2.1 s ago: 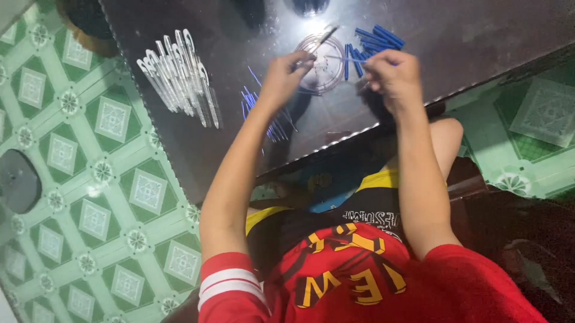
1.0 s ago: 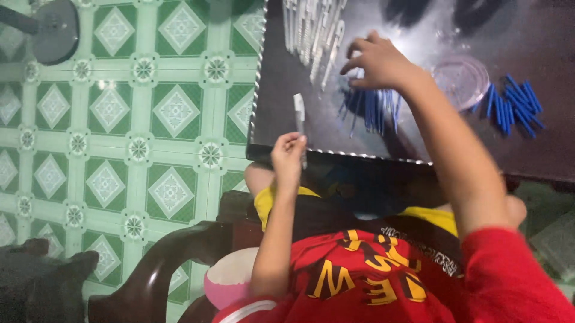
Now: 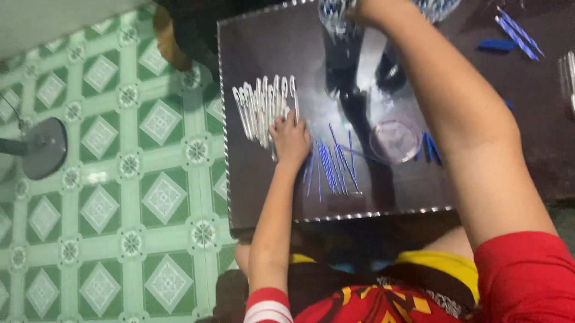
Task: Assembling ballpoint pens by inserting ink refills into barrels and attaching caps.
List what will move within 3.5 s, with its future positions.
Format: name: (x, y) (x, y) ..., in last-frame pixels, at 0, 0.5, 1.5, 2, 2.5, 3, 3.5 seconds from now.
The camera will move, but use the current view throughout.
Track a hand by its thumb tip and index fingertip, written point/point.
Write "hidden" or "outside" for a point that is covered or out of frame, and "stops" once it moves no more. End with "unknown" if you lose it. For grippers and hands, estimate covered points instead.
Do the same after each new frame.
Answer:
clear pen barrel with white clip: hidden hidden (361, 265) (373, 234) (331, 255) (353, 222) (360, 126)
thin blue ink refill: hidden hidden (378, 233) (388, 200) (357, 179) hidden hidden
left hand: (306, 132)/(303, 124) (329, 116)/(302, 99) (364, 249)/(385, 248) (382, 213)/(397, 207) (340, 231)/(352, 226) (360, 211)/(366, 214) (378, 136)/(379, 136)

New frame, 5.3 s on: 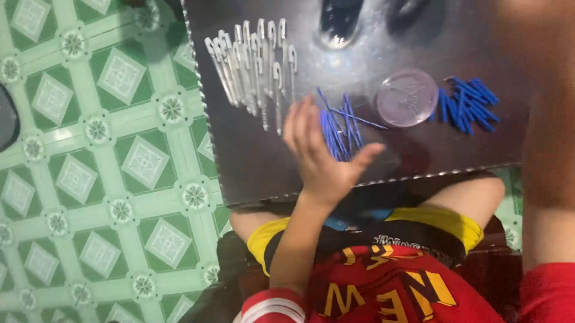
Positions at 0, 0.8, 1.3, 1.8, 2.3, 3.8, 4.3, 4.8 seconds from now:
clear pen barrel with white clip: hidden (404, 292) (407, 223) (414, 239) (401, 184) (340, 185) (318, 186) (345, 145)
blue pen plunger tube: hidden (456, 264) (446, 195) (488, 182) (496, 118) hidden hidden hidden
thin blue ink refill: hidden hidden hidden hidden hidden (375, 138) (384, 125) (393, 111)
left hand: (383, 146)/(315, 105) (383, 284)/(408, 316) (394, 228)/(397, 216) (395, 242)/(409, 247) (397, 194)/(403, 187) (338, 190)/(341, 167) (319, 193)/(320, 180) (344, 155)/(344, 144)
right hand: (506, 15)/(505, 27) (498, 268)/(465, 247) (440, 187)/(468, 195) (503, 179)/(500, 173) (492, 111)/(504, 107) (396, 123)/(388, 124) unknown

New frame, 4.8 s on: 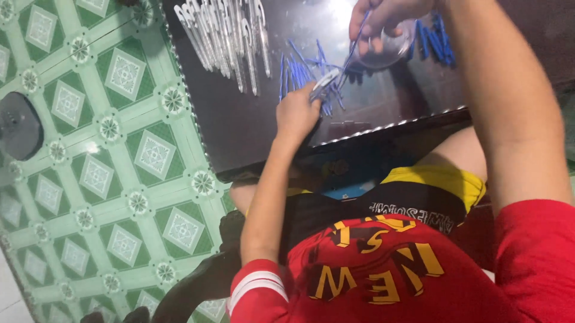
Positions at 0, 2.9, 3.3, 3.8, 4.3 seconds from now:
clear pen barrel with white clip: (316, 92) hidden (288, 35) stops
clear pen barrel with white clip: hidden hidden (390, 104) (380, 242) (307, 178)
blue pen plunger tube: hidden hidden (416, 95) (416, 232) (408, 69)
left hand: (316, 101)/(316, 91) outside (373, 115)/(366, 89) (368, 247)/(372, 255) (308, 187)/(328, 177)

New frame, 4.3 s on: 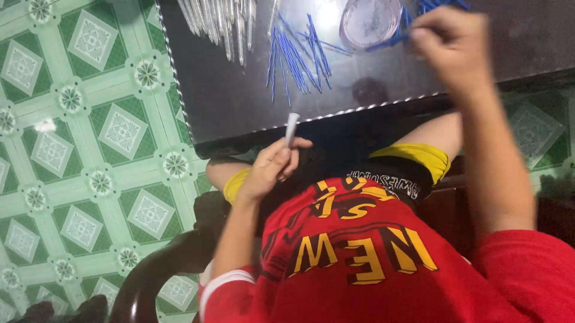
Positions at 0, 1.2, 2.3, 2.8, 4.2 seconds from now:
clear pen barrel with white clip: (288, 144) (313, 135) (320, 157) (268, 124) (324, 79)
thin blue ink refill: hidden hidden (366, 126) (321, 90) hidden
left hand: (288, 152)/(309, 145) (302, 139)/(298, 136) (312, 162)/(336, 136) (289, 122)/(285, 121) (339, 81)/(334, 79)
right hand: (417, 33)/(414, 38) (360, 127)/(351, 116) (369, 129)/(371, 127) (342, 74)/(339, 73) (346, 66)/(347, 65)

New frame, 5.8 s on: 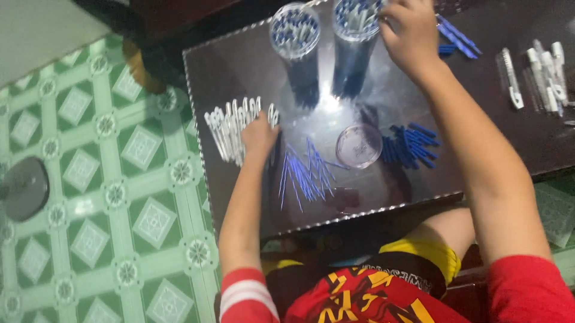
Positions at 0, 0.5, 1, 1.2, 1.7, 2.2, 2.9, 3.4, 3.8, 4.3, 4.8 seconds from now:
clear pen barrel with white clip: hidden hidden (363, 202) (357, 231) outside (331, 288) (320, 224) (305, 217) (313, 233) (287, 223) (254, 243)
blue pen plunger tube: hidden hidden hidden hidden outside (428, 160) hidden hidden hidden hidden hidden
left hand: (277, 126)/(264, 120) (254, 186)/(258, 188) (352, 211)/(334, 194) (355, 246)/(352, 229) outside (331, 293)/(354, 283) (333, 235)/(328, 226) (308, 220)/(315, 208) (314, 237)/(315, 224) (297, 229)/(296, 232) (256, 237)/(256, 225)

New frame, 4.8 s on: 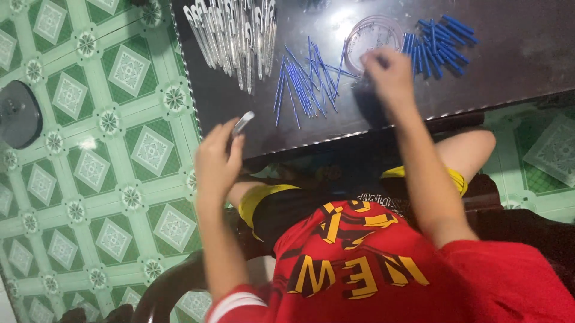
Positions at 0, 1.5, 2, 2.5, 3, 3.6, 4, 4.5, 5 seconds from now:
clear pen barrel with white clip: (234, 133) (448, 49) stops
bunch of thin blue ink refills: (305, 83) (302, 81) (302, 83) (304, 82) (304, 84) (310, 68) (320, 74) (310, 85) (299, 82)
left hand: (241, 137)/(241, 125) (335, 80)/(326, 92) (270, 102)/(267, 102) (264, 88)/(275, 89) (275, 86)/(260, 77) (322, 79)/(299, 66) (317, 89)/(311, 76) (311, 90)/(309, 75) (305, 94)/(310, 85)
right hand: (361, 59)/(359, 63) (477, 31)/(480, 42) (338, 77)/(338, 69) (341, 80)/(346, 78) (330, 91)/(329, 89) (335, 101)/(332, 86) (317, 89)/(312, 75) (316, 97)/(312, 77) (315, 116)/(312, 93)

